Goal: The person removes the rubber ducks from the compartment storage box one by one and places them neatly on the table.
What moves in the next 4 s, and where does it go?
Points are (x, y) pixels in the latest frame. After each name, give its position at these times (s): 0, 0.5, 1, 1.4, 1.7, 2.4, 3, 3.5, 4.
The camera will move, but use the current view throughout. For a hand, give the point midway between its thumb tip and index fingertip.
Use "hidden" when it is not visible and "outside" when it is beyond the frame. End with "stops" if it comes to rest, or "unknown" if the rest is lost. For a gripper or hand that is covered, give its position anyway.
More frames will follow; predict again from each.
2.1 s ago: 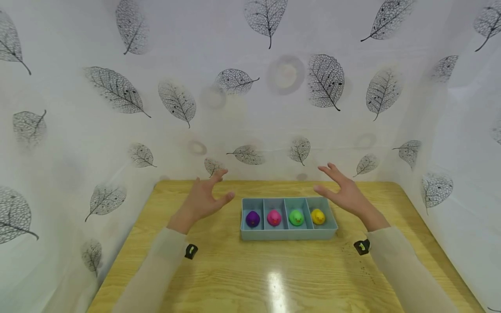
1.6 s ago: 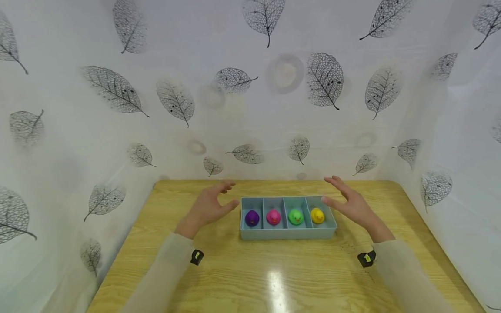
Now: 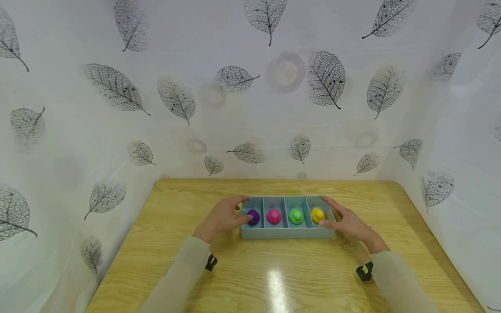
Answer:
left hand: (251, 208) (254, 212) (253, 215) (252, 217) (252, 219) (253, 221) (255, 217) (258, 219) (258, 214)

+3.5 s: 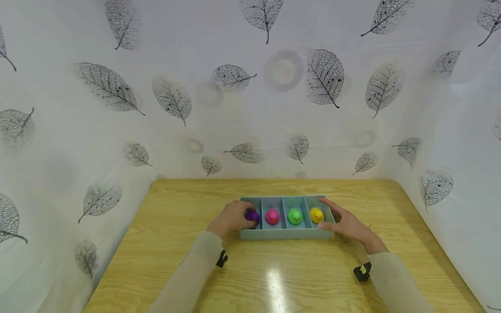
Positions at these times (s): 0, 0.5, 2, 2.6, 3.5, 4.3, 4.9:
purple rubber duck: (252, 217) (254, 213) (230, 205) (218, 213) (206, 218) stops
left hand: (256, 219) (256, 215) (232, 206) (220, 213) (208, 218) stops

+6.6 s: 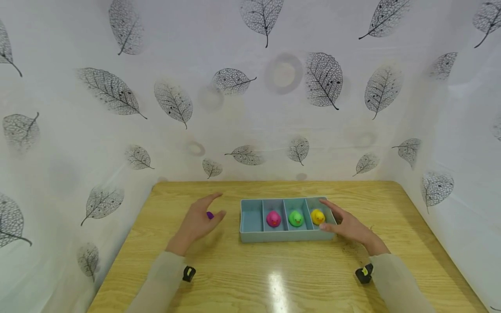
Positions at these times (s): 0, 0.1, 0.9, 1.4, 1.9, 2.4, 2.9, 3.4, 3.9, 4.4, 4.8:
left hand: (223, 203) (226, 203) (248, 206) (259, 209) (265, 211) (270, 213) (273, 214) (274, 216) stops

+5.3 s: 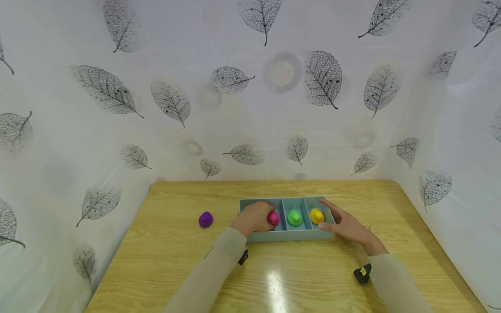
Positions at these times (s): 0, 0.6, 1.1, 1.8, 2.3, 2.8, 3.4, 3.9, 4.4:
pink rubber duck: (273, 218) (273, 218) (275, 218) (270, 211) (266, 206) (252, 205) (231, 204) (215, 205) (202, 204)
left hand: (274, 222) (275, 220) (277, 219) (274, 214) (268, 207) (254, 208) (233, 206) (215, 206) (203, 206)

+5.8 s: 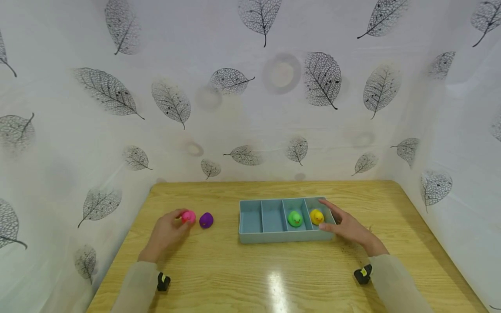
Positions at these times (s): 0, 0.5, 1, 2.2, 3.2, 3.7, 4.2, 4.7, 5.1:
left hand: (189, 217) (190, 217) (188, 220) (205, 203) (240, 202) (255, 203) (268, 207) (279, 208) (286, 210)

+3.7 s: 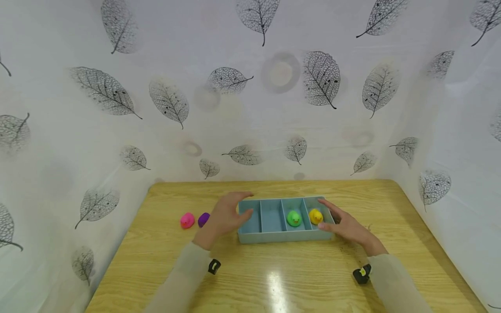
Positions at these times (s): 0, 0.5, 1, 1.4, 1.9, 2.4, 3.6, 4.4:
left hand: (253, 203) (267, 207) (278, 208) (285, 210) (292, 212) (296, 214) (298, 217) (298, 219)

